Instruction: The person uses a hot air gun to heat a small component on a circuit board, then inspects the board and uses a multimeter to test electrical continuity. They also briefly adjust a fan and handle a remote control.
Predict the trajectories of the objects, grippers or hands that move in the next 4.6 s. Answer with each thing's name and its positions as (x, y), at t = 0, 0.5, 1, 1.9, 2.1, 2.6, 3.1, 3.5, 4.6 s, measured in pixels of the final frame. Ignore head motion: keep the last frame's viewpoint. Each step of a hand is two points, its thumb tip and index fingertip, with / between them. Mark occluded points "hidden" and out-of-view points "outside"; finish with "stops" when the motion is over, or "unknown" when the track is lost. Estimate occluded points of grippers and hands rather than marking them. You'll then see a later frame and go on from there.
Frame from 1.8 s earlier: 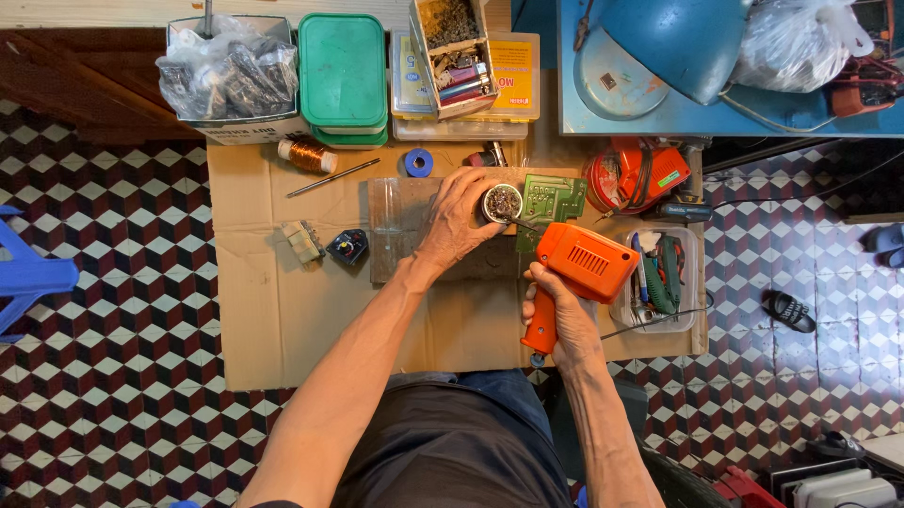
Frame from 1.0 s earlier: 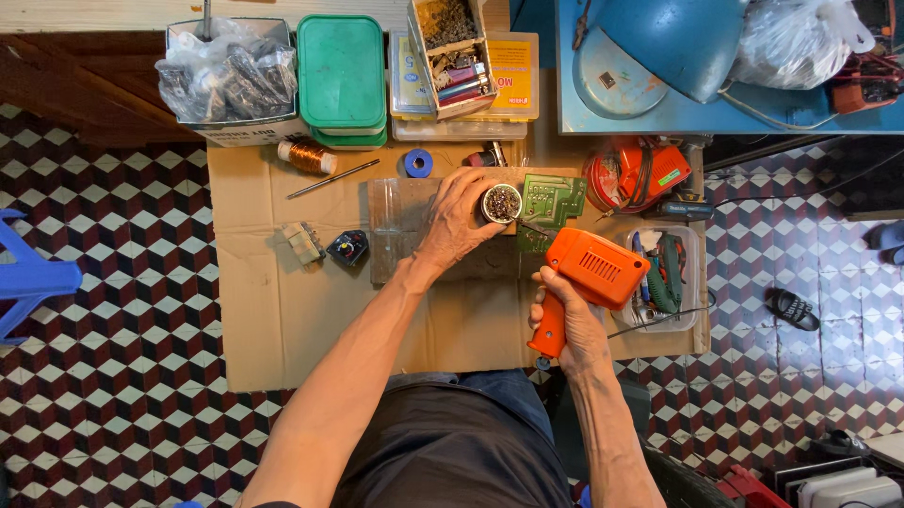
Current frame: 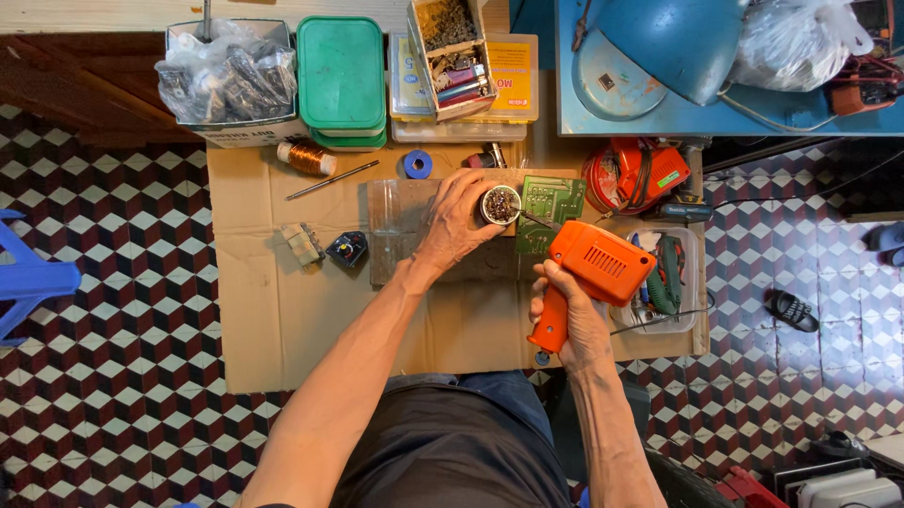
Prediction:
orange soldering gun: (593, 265) (591, 265) (589, 259) (590, 254) (589, 255) (592, 255) (593, 250) (591, 249) (582, 248)
right hand: (552, 268)/(545, 268) (546, 266)/(541, 269) (544, 263)/(543, 263) (547, 257)/(540, 263) (546, 257)/(540, 263) (548, 259)/(545, 262) (549, 255)/(547, 256) (544, 252)/(542, 256) (538, 252)/(534, 258)

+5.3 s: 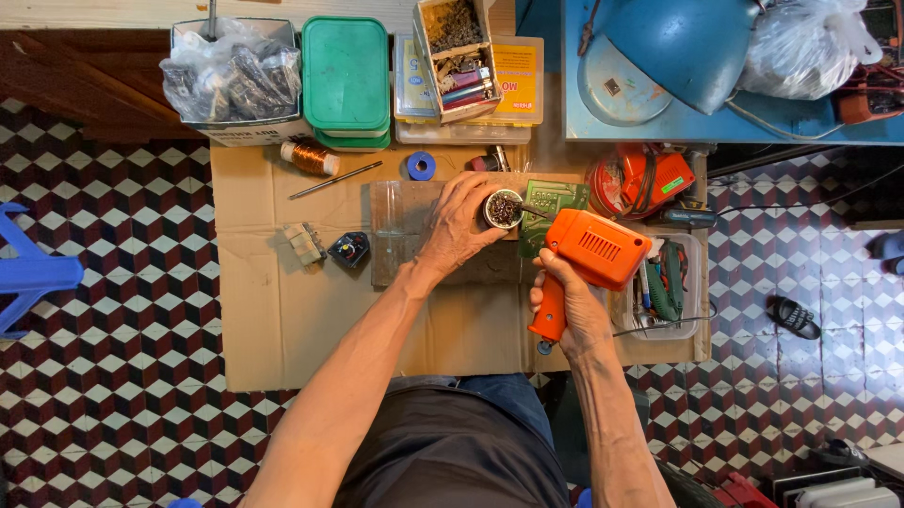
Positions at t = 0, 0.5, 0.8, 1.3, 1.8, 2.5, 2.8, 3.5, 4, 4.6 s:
orange soldering gun: (590, 253) (588, 256) (589, 257) (590, 256) (590, 258) (586, 258) (583, 257) (580, 258) (611, 281) (702, 339)
left hand: (501, 231)/(495, 186) (502, 231)/(497, 188) (502, 231)/(495, 185) (500, 231)/(495, 184) (500, 229)/(494, 184) (501, 229)/(494, 184) (502, 229)/(496, 185) (499, 228)/(493, 183) (497, 224)/(493, 181) (512, 265)/(492, 198)
right hand: (544, 256)/(540, 262) (542, 258)/(538, 262) (546, 258)/(549, 257) (545, 255)/(542, 258) (546, 259)/(538, 265) (540, 259)/(541, 259) (535, 261)/(542, 257) (534, 260)/(533, 260) (566, 281)/(562, 277) (696, 361)/(738, 356)

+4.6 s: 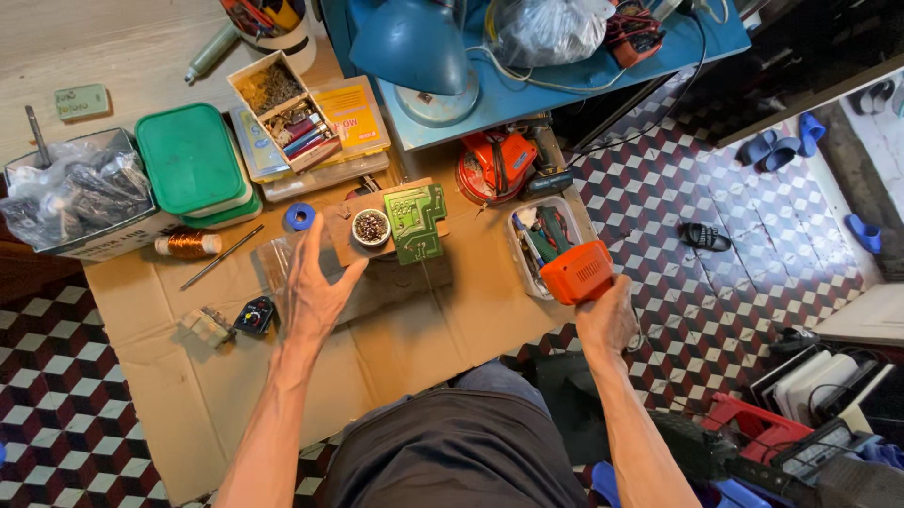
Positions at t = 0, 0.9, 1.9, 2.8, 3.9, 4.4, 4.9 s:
orange soldering gun: (578, 274) (583, 224) (571, 209) (574, 205) hidden hidden hidden
left hand: (362, 267)/(316, 217) (529, 321)/(514, 327) (545, 278)/(532, 280) (538, 281)/(533, 288) outside outside outside
right hand: (582, 295)/(610, 276) (593, 245)/(608, 218) (570, 232)/(593, 216) (576, 234)/(595, 210) outside outside outside

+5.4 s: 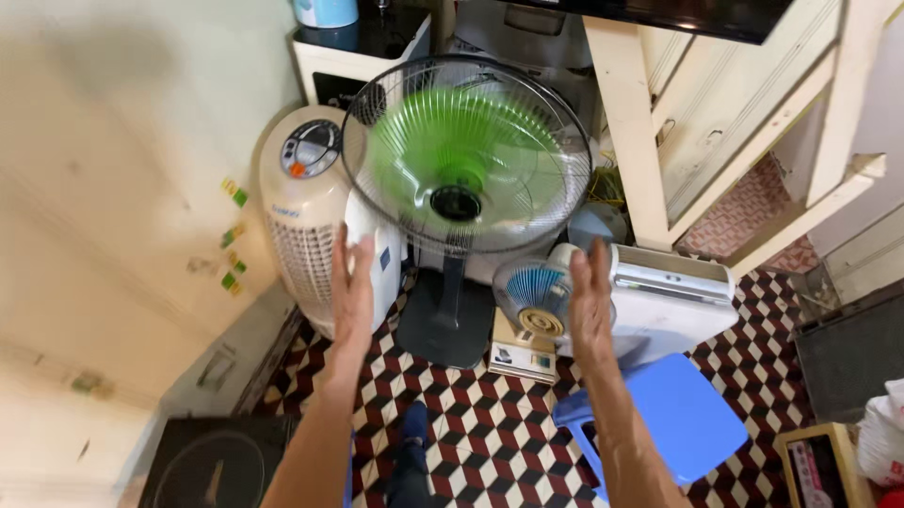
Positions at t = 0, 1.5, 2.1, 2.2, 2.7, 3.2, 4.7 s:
standing fan with green blades: (459, 183) (471, 177) (401, 241) stops
left hand: (362, 245)/(337, 227) (380, 98)/(367, 113) (427, 129)/(406, 114) (540, 233)/(531, 213) outside outside outside
right hand: (579, 254)/(601, 237) (589, 136)/(603, 145) (628, 232)/(642, 233) (628, 313)/(640, 308) outside outside unknown

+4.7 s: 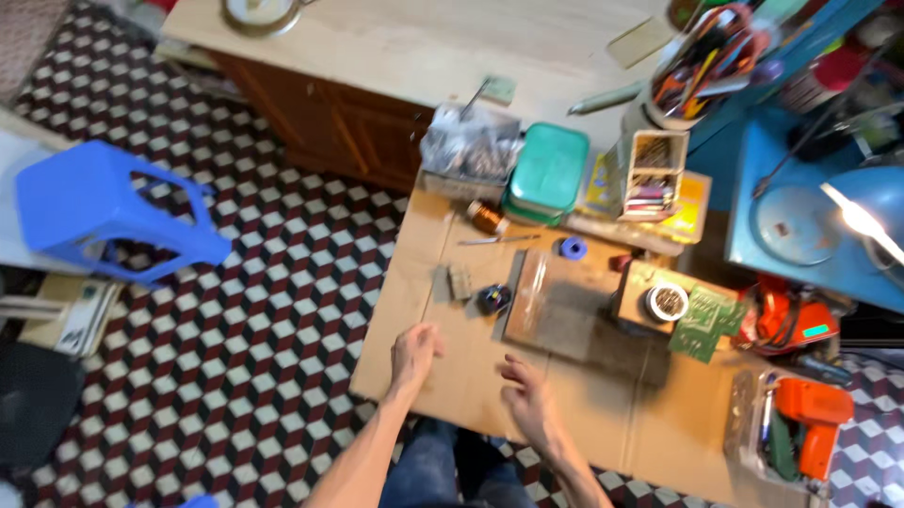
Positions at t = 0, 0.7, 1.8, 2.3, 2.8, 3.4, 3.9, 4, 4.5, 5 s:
small grey-green remote control: (497, 89) (488, 90) (504, 258) (382, 419) (229, 507) outside outside (213, 492) (384, 324) (497, 228)
left hand: (434, 330)/(437, 331) (476, 53)/(479, 41) (503, 259)/(495, 225) (363, 446)/(380, 414) outside/(212, 495) outside outside/(180, 501) (194, 490)/(209, 477) (386, 330)/(385, 318) (501, 244)/(502, 241)
right hand: (505, 385)/(502, 357) (490, 278)/(501, 266) (533, 259)/(523, 244) (407, 451)/(399, 420) (333, 491)/(332, 463) (346, 451)/(353, 439) (356, 439)/(359, 430) (365, 443)/(364, 433) (484, 447)/(481, 438) (533, 392)/(525, 385)

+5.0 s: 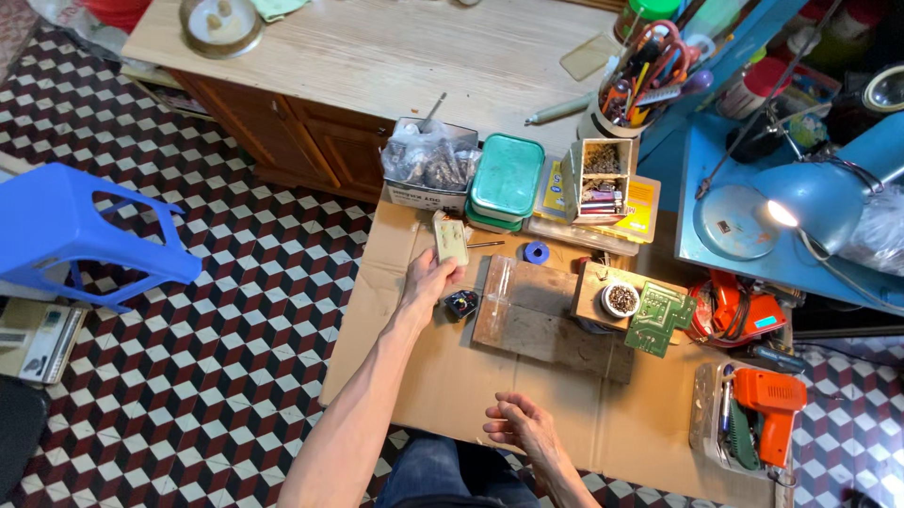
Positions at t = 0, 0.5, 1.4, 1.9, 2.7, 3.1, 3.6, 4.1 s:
orange soldering gun: (770, 397) (770, 397) (770, 397) (770, 397) (770, 397) (756, 359) (750, 360) (862, 378)
green circuit board: (657, 317) (657, 317) (657, 317) (657, 317) (619, 281) (628, 281) (652, 282) (639, 286)
small grey-green remote control: (451, 241) (485, 139) (495, 140) stops
left hand: (456, 258)/(457, 255) (482, 145)/(482, 149) (528, 223)/(520, 236) (599, 286)/(597, 295) (633, 289)/(625, 294) (652, 293)/(640, 288) (676, 295)/(667, 291) (659, 298)/(651, 294)
right hand: (505, 407)/(499, 400) (491, 353)/(489, 352) (555, 359)/(554, 359) (697, 371)/(674, 381) (808, 383)/(804, 381) (770, 388)/(810, 379) (762, 386)/(802, 372) (845, 393)/(863, 381)

